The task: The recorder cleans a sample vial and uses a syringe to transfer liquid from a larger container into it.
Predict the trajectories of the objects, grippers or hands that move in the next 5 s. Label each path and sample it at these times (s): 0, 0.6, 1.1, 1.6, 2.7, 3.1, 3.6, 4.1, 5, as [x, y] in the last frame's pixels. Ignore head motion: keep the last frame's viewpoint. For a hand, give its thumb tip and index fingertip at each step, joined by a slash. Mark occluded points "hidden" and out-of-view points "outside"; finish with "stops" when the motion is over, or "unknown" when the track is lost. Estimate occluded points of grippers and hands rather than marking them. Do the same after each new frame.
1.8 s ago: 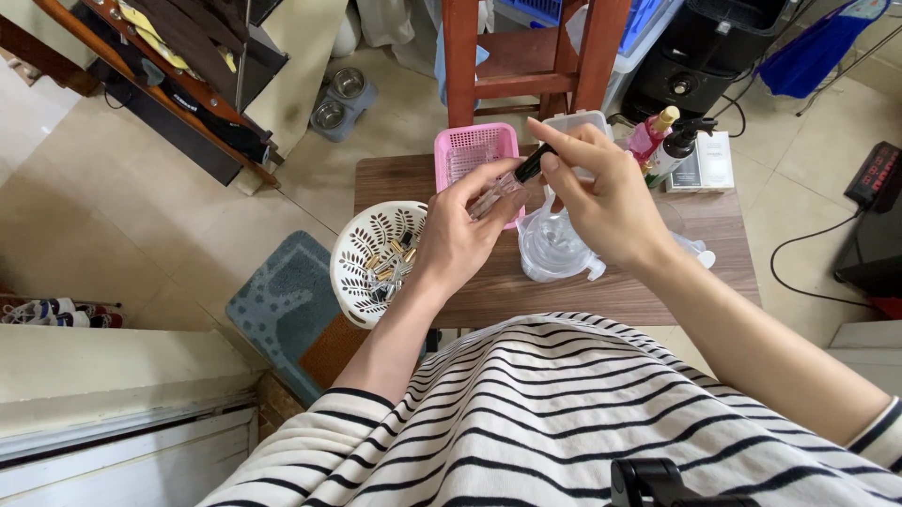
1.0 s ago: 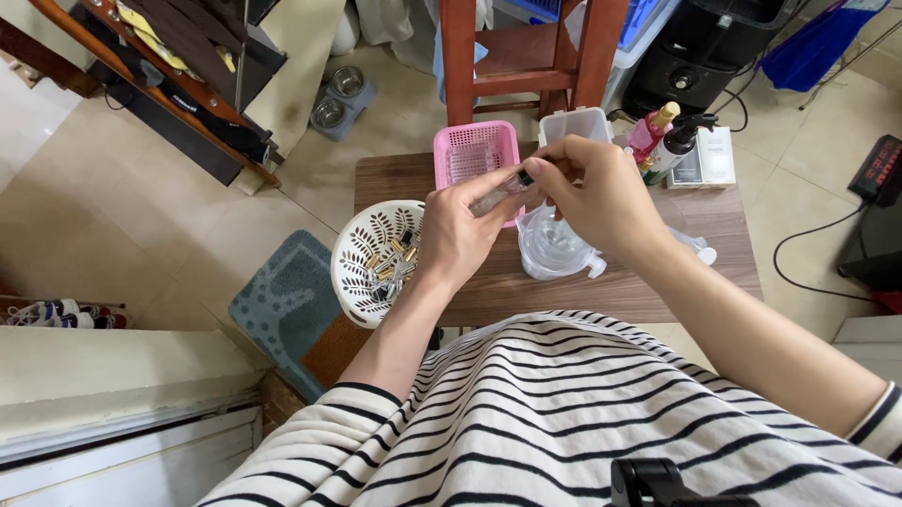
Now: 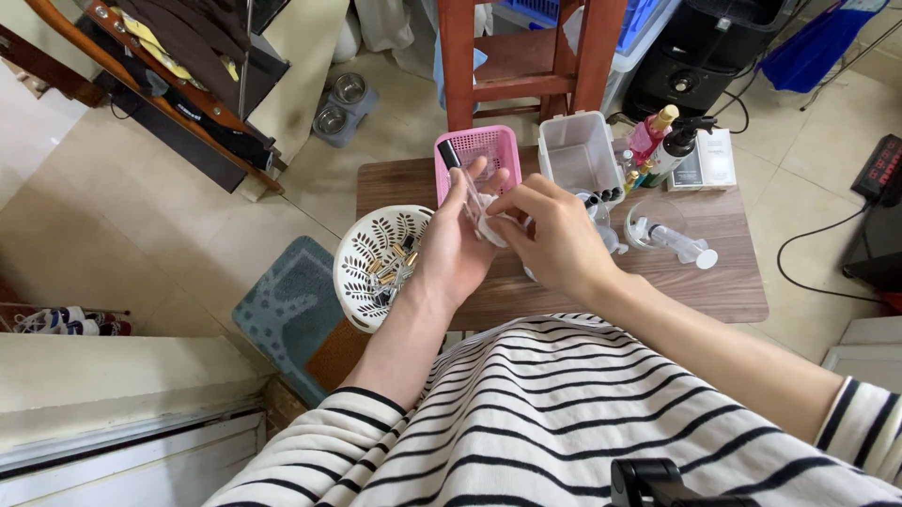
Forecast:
clear sample vial with black cap: [461, 179] [448, 169] [450, 166] [467, 160] [505, 199] [522, 201] [506, 209] [523, 185] [570, 179]
small white tissue: [490, 225] [464, 231] [466, 213] [489, 227] [481, 226] [499, 246] [492, 238] [485, 231] [437, 247]
left hand: [449, 174]/[482, 162] [429, 172]/[465, 154] [430, 171]/[470, 153] [471, 170]/[480, 149] [506, 223]/[502, 206] [506, 214]/[522, 220] [508, 222]/[510, 213] [480, 202]/[495, 223] [432, 215]/[452, 223]
right hand: [494, 221]/[496, 208] [479, 244]/[473, 228] [477, 207]/[472, 207] [507, 217]/[492, 225] [501, 200]/[501, 172] [531, 181]/[539, 173] [518, 196]/[528, 191] [540, 172]/[538, 166] [571, 174]/[570, 167]

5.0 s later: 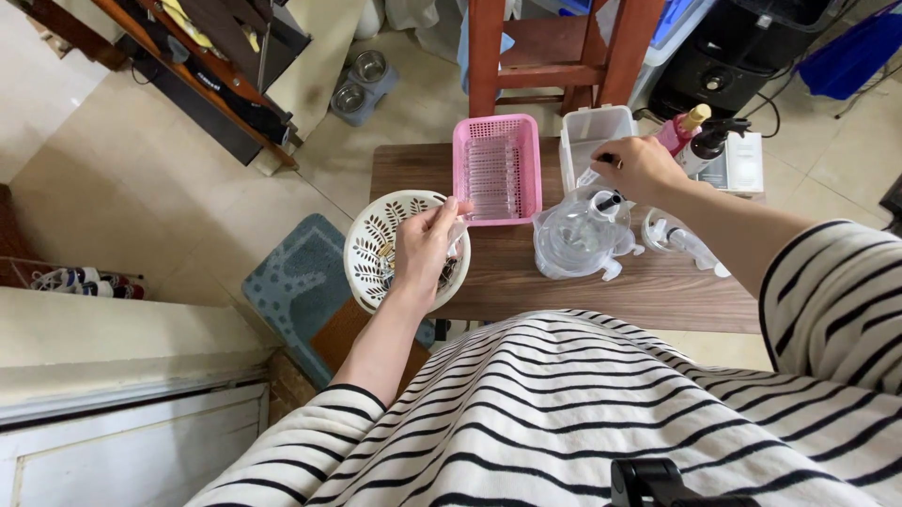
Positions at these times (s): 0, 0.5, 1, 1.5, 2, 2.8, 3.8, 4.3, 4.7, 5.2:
clear sample vial with black cap: [595, 172] [586, 183] hidden hidden hidden hidden [581, 189] [585, 189] [585, 185] [585, 179]
right hand: [597, 167]/[596, 160] [580, 191]/[588, 178] [612, 206]/[595, 192] [602, 215]/[587, 193] [604, 215]/[589, 197] [601, 205]/[588, 194] [605, 195]/[601, 170] [596, 196]/[585, 189] [587, 200]/[584, 190] [593, 171]/[589, 167]

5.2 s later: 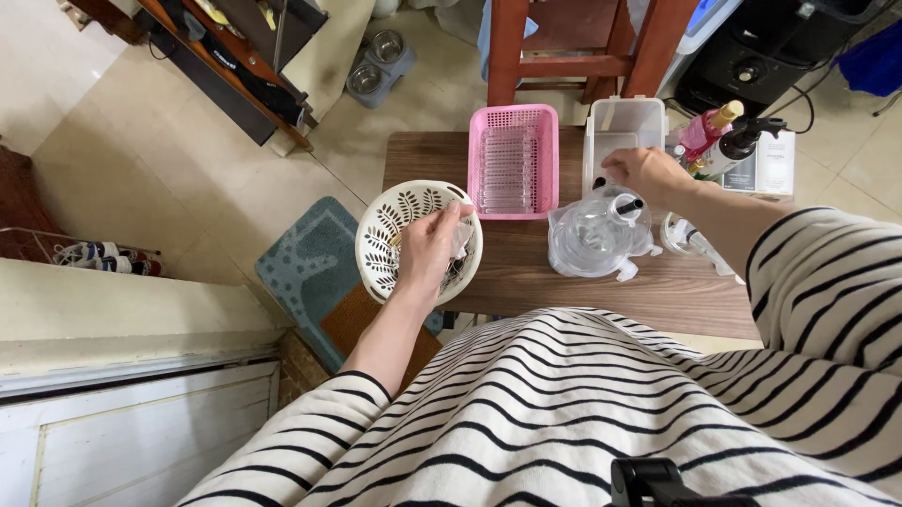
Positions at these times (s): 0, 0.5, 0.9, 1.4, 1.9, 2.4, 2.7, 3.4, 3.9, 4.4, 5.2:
small white tissue: [461, 238] [496, 236] [512, 241] [522, 280] [514, 260] [531, 250] stops
large plastic syringe: [705, 248] [705, 248] [705, 248] [705, 248] [705, 248] [705, 248] [705, 248] [705, 248] [726, 262] [724, 262] [761, 246]
left hand: [454, 205]/[472, 213] [489, 228]/[487, 224] [505, 230]/[502, 228] [510, 275]/[512, 271] [505, 260]/[496, 262] [493, 273]/[496, 280] [482, 288]/[481, 304] [481, 274]/[478, 302] [492, 286]/[491, 287] stops
right hand: [612, 169]/[608, 166] [788, 51]/[773, 43] [527, 245]/[509, 199] [529, 276]/[535, 270] [551, 294]/[545, 273] [555, 295]/[549, 278] [553, 298]/[547, 281] [773, 274]/[799, 310] [727, 248]/[749, 257] [740, 240]/[752, 267] [779, 230]/[796, 241]

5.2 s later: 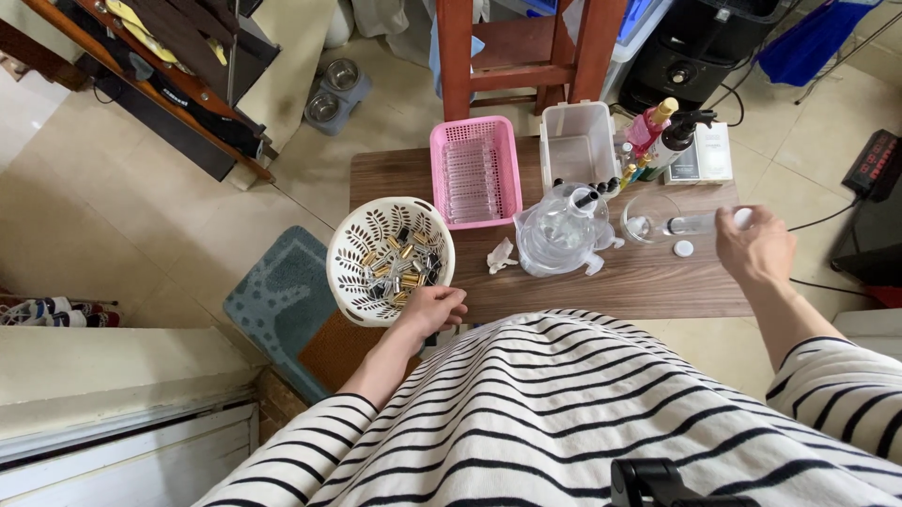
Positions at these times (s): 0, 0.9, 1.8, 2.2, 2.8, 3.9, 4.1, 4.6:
large plastic syringe: [702, 223] [742, 210] [791, 120] [722, 134] [671, 144] [658, 148] [662, 145] [653, 141]
left hand: [462, 294]/[462, 297] [460, 295]/[460, 299] [563, 220]/[557, 190] [596, 209]/[591, 191] [595, 209]/[590, 199] stops
right hand: [722, 211]/[739, 220] [792, 202]/[773, 216] [901, 84]/[868, 132] [802, 65]/[768, 111] [696, 98]/[713, 116] [705, 78]/[638, 133] [708, 74]/[642, 130] [702, 69]/[645, 120]

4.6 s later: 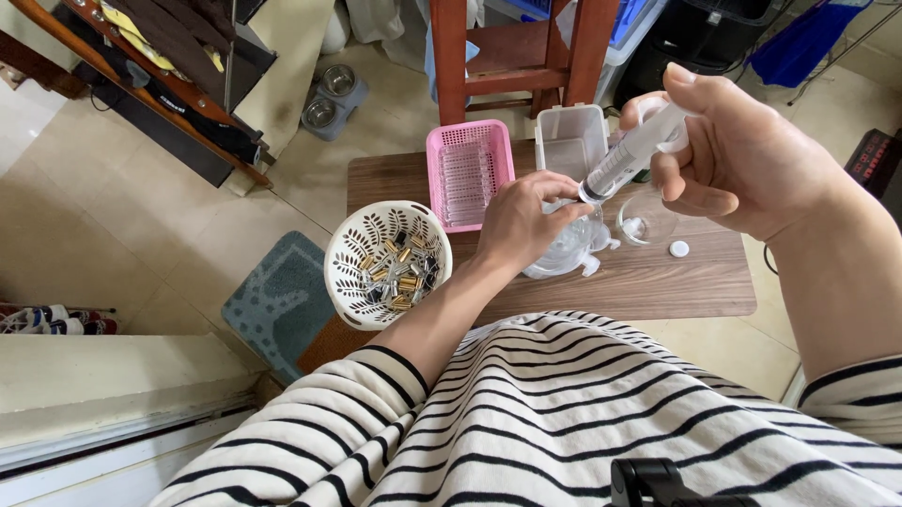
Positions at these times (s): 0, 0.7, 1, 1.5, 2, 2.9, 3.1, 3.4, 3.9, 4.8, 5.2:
large plastic syringe: [631, 151] [631, 155] [631, 157] [580, 171] [580, 176] [594, 168] [598, 167] [606, 159] [623, 150] [628, 153] [644, 151]
left hand: [589, 212]/[581, 206] [588, 213]/[580, 204] [588, 213]/[581, 206] [567, 209]/[566, 196] [568, 209]/[571, 195] [573, 211]/[577, 198] [576, 212]/[577, 198] [586, 213]/[577, 204] [599, 211]/[586, 197] stops
right hand: [688, 75]/[634, 125] [682, 78]/[641, 125] [676, 84]/[634, 130] [577, 130]/[551, 171] [569, 144]/[543, 176] [589, 126]/[563, 167] [604, 116]/[575, 157] [628, 98]/[588, 143] [688, 61]/[618, 121] [676, 70]/[619, 125] [680, 85]/[639, 127]

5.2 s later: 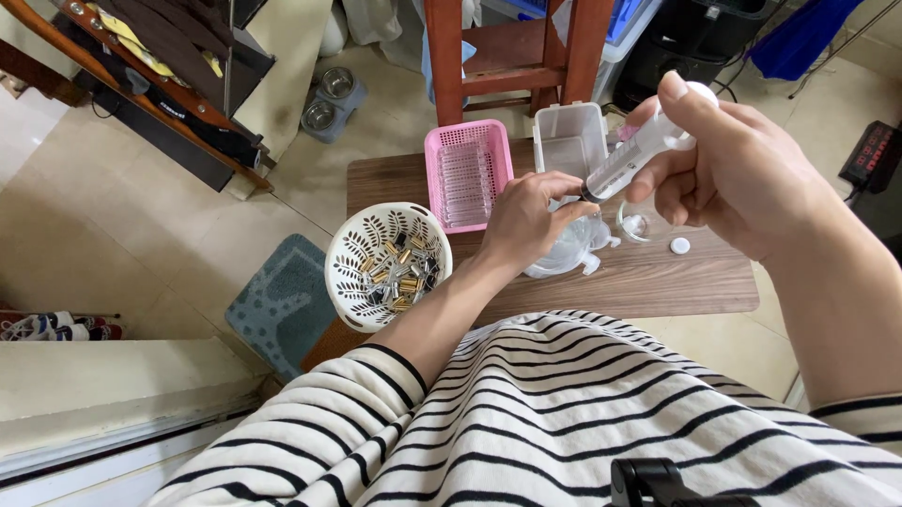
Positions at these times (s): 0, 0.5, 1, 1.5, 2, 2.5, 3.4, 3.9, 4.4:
large plastic syringe: [641, 146] [638, 146] [623, 144] [603, 140] [607, 135] [610, 134] [611, 142] stops
left hand: [597, 210]/[591, 197] [599, 207]/[586, 197] [585, 203]/[584, 190] [632, 193]/[617, 144] [645, 146]/[620, 167] [649, 147]/[628, 165] [647, 155]/[619, 177] [649, 157]/[622, 170] [647, 151]/[629, 155]
right hand: [677, 80]/[637, 122] [684, 70]/[633, 119] [637, 92]/[637, 105] [599, 110]/[605, 82] [588, 92]/[610, 77] [587, 94]/[624, 81] [584, 106]/[621, 94] [583, 110]/[627, 98] [586, 105]/[632, 98]

